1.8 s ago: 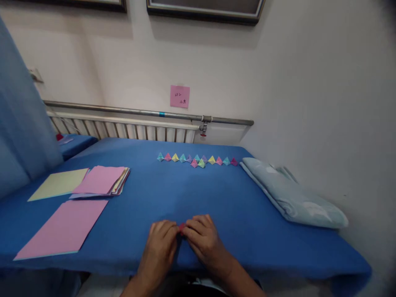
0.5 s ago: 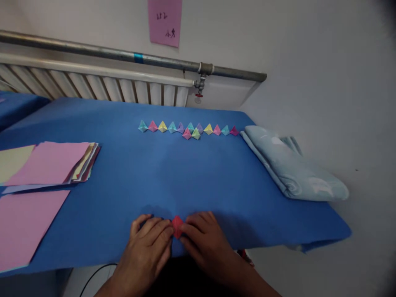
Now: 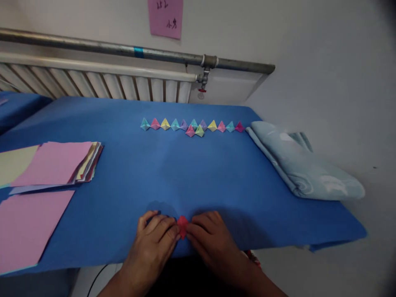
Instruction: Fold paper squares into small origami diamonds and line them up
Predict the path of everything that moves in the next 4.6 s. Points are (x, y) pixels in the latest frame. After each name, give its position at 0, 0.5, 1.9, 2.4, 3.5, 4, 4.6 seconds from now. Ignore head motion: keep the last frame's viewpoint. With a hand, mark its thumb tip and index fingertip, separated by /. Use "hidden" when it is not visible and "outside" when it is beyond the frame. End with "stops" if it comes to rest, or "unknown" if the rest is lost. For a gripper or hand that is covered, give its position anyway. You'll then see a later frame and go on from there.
left hand: (175, 231)/(182, 227) (173, 228)/(179, 227) (174, 224)/(174, 226) (171, 232)/(180, 222) (176, 223)/(177, 230) (178, 223)/(184, 227) (181, 231)/(185, 232)
right hand: (189, 232)/(184, 231) (191, 226)/(188, 230) (192, 219)/(190, 225) (191, 236)/(183, 223) (212, 231)/(202, 219) (231, 226)/(220, 217) (227, 227)/(216, 219)

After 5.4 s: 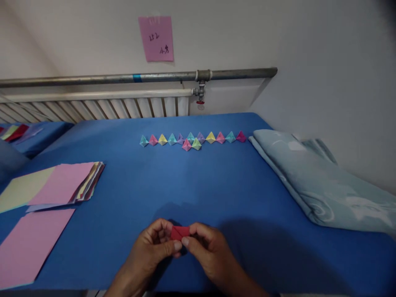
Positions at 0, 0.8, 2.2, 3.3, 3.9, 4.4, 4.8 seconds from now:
left hand: (182, 240)/(175, 236) (173, 234)/(181, 233) (167, 248)/(172, 241) (169, 241)/(169, 242) (164, 257)/(175, 244) (162, 261)/(170, 250) (164, 262)/(171, 248)
right hand: (184, 236)/(185, 248) (188, 232)/(181, 236) (185, 235)/(182, 240) (184, 233)/(184, 241) (180, 240)/(181, 240) (186, 236)/(184, 239) (184, 237)/(181, 236)

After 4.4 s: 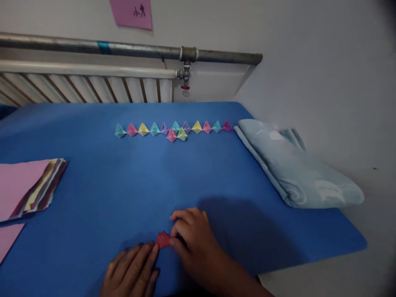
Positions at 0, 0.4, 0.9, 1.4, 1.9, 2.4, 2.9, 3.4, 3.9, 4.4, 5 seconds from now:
red folded origami paper: (163, 240) (163, 239) (164, 241) (162, 249) (163, 284) outside outside outside outside outside (155, 292)
left hand: (147, 266)/(157, 252) (150, 267)/(157, 250) (157, 244)/(158, 233) (158, 251)/(157, 253) (162, 290)/(162, 277) outside outside outside outside outside (148, 280)/(151, 275)
right hand: (174, 236)/(171, 240) (171, 237)/(168, 237) (174, 236)/(170, 238) (172, 248)/(161, 233) (173, 287)/(165, 263) outside outside outside outside outside (162, 292)/outside

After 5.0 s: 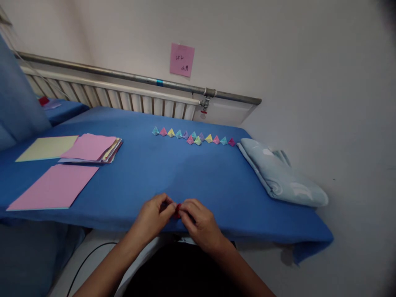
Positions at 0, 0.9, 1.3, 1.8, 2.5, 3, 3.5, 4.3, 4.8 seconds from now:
left hand: (175, 203)/(174, 207) (165, 202)/(170, 201) (166, 200)/(169, 200) (167, 216)/(175, 215) (170, 214)/(173, 217) (170, 213)/(172, 218) (170, 212)/(171, 216) (169, 212)/(172, 215) (153, 203)/(161, 199)
right hand: (183, 210)/(177, 213) (181, 216)/(176, 218) (182, 218)/(177, 220) (181, 216)/(177, 220) (184, 219)/(174, 220) (186, 216)/(179, 219) (183, 216)/(178, 217) (181, 217)/(177, 214) (211, 210)/(209, 203)

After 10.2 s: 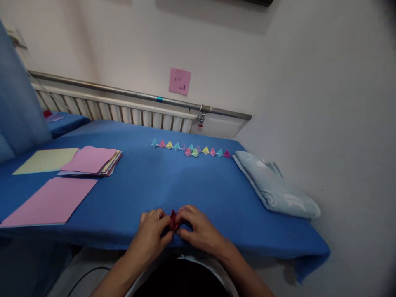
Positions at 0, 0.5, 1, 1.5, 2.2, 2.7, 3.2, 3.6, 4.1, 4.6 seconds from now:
left hand: (170, 228)/(173, 230) (165, 221)/(170, 221) (171, 214)/(172, 218) (167, 213)/(171, 211) (169, 227)/(172, 225) (169, 227)/(171, 228) (167, 219)/(169, 213) (174, 220)/(179, 214) (169, 214)/(171, 211) (168, 215)/(170, 213)
right hand: (182, 228)/(177, 224) (197, 207)/(194, 207) (180, 214)/(175, 218) (180, 213)/(175, 212) (180, 229)/(175, 229) (179, 229)/(175, 231) (186, 229)/(180, 232) (187, 233)/(181, 240) (186, 228)/(180, 221) (186, 228)/(178, 231)

